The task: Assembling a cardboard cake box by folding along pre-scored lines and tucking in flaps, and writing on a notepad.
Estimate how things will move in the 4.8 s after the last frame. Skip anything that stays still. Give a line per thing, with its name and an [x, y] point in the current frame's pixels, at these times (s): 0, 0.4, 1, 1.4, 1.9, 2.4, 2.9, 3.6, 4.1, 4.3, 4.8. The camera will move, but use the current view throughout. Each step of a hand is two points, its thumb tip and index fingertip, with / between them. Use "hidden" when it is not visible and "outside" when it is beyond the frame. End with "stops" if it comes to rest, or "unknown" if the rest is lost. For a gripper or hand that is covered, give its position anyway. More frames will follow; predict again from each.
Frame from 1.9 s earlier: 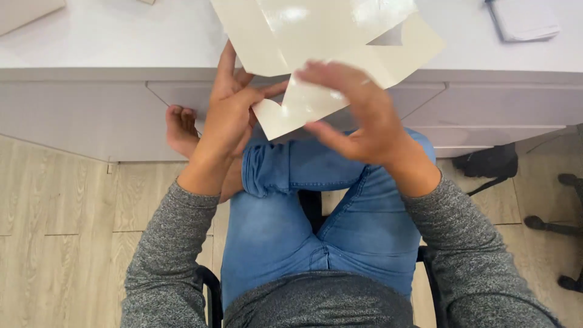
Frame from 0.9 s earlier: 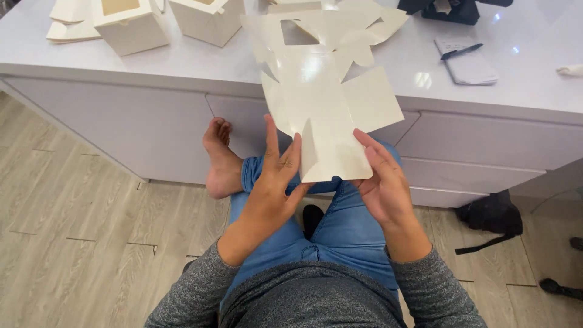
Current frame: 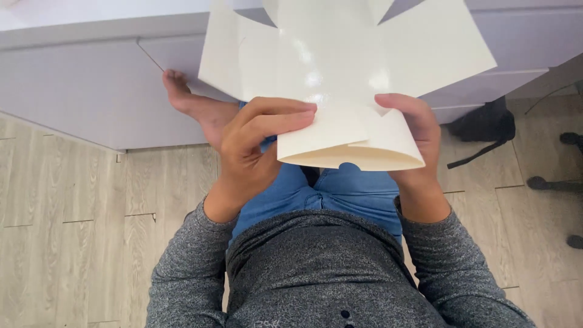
white cardboard cake box blank: [332, 59] [312, 60] [317, 47] [312, 50] [330, 58] [303, 67] [296, 58] [305, 62] [317, 60] [320, 57] [307, 68]
left hand: [291, 124]/[307, 119] [271, 134]/[293, 128] [292, 129]/[268, 104] [293, 124]/[262, 95] [283, 150]/[267, 114] [279, 144]/[273, 128] [281, 113]/[264, 87] [296, 127]/[225, 54] [288, 132]/[279, 93] [283, 125]/[281, 106] [276, 135]/[178, 73]
right hand: [387, 137]/[388, 92] [373, 136]/[376, 101] [379, 120]/[381, 100] [374, 119]/[385, 91] [388, 134]/[422, 92] [392, 121]/[413, 80] [355, 101]/[347, 88] [369, 105]/[361, 95] [378, 132]/[368, 119] [380, 130]/[367, 123] [366, 135]/[358, 124]

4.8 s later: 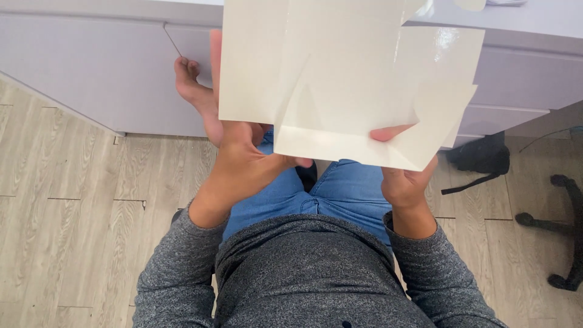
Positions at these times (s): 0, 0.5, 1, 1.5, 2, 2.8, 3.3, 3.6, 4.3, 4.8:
white cardboard cake box blank: [339, 73] [349, 78] [315, 57] [352, 89] [361, 177] [346, 149] [339, 152] [334, 148] [334, 137] [314, 130]
left hand: [299, 134]/[214, 59] [288, 115]/[266, 75] [296, 114]/[284, 87] [343, 177]/[306, 95] [333, 197]/[321, 124] [303, 155]/[260, 160] [300, 158]/[293, 154] [282, 146]/[267, 149] [310, 167]/[300, 167] [308, 166]/[303, 167]
right hand: [385, 147]/[376, 136] [410, 144]/[396, 138] [414, 125]/[424, 98] [352, 173]/[350, 164] [419, 236]/[405, 218] [427, 170]/[433, 157] [389, 161]/[416, 135] [411, 173]/[422, 161] [377, 156]/[397, 147] [338, 168]/[344, 161]

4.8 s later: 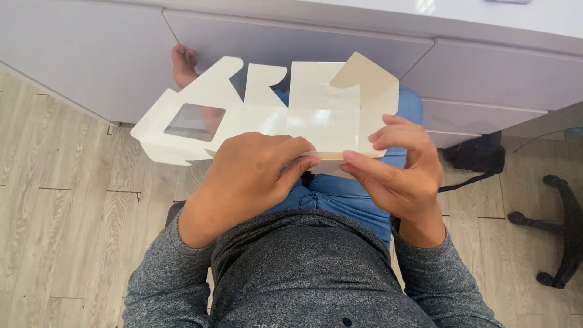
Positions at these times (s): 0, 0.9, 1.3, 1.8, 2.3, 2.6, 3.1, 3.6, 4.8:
white cardboard cake box blank: [319, 123] [314, 105] [301, 119] [350, 78] [294, 133] [292, 146] [322, 159] [312, 162] [313, 177]
left hand: [312, 160]/[307, 160] [310, 149]/[311, 131] [265, 102]/[241, 32] [269, 109]/[254, 51] [262, 108]/[230, 42] [246, 112]/[261, 110] [260, 119]/[290, 117] [307, 148]/[321, 147] [311, 158]/[324, 156]
right hand: [343, 163]/[350, 156] [344, 160]/[323, 164] [322, 177]/[321, 184] [368, 128]/[366, 147] [325, 171]/[332, 180] [339, 207]/[336, 196] [381, 160]/[373, 158] [391, 167]/[372, 169] [380, 155]/[367, 156]

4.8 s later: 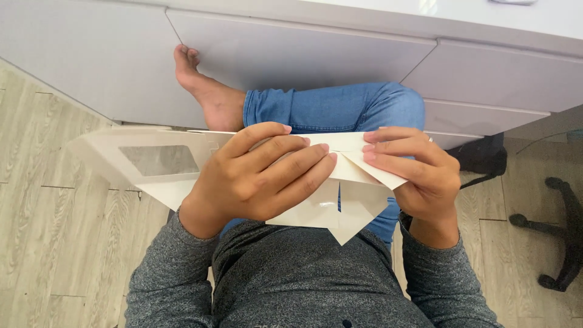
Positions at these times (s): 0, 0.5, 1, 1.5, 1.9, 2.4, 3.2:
white cardboard cake box blank: [314, 178] [306, 186] [310, 188] [312, 185] [365, 91] [352, 106] [329, 115]
left hand: [313, 159]/[326, 157] [308, 146]/[317, 152] [312, 156]/[322, 158] [343, 165]/[354, 162] [300, 131]/[258, 47] [319, 221]/[286, 60] [285, 143]/[246, 50]
right hand: [381, 156]/[369, 157] [369, 162]/[346, 162] [371, 193]/[346, 153] [363, 165]/[351, 126] [455, 108]/[438, 75] [438, 120]/[430, 82] [385, 165]/[393, 100]

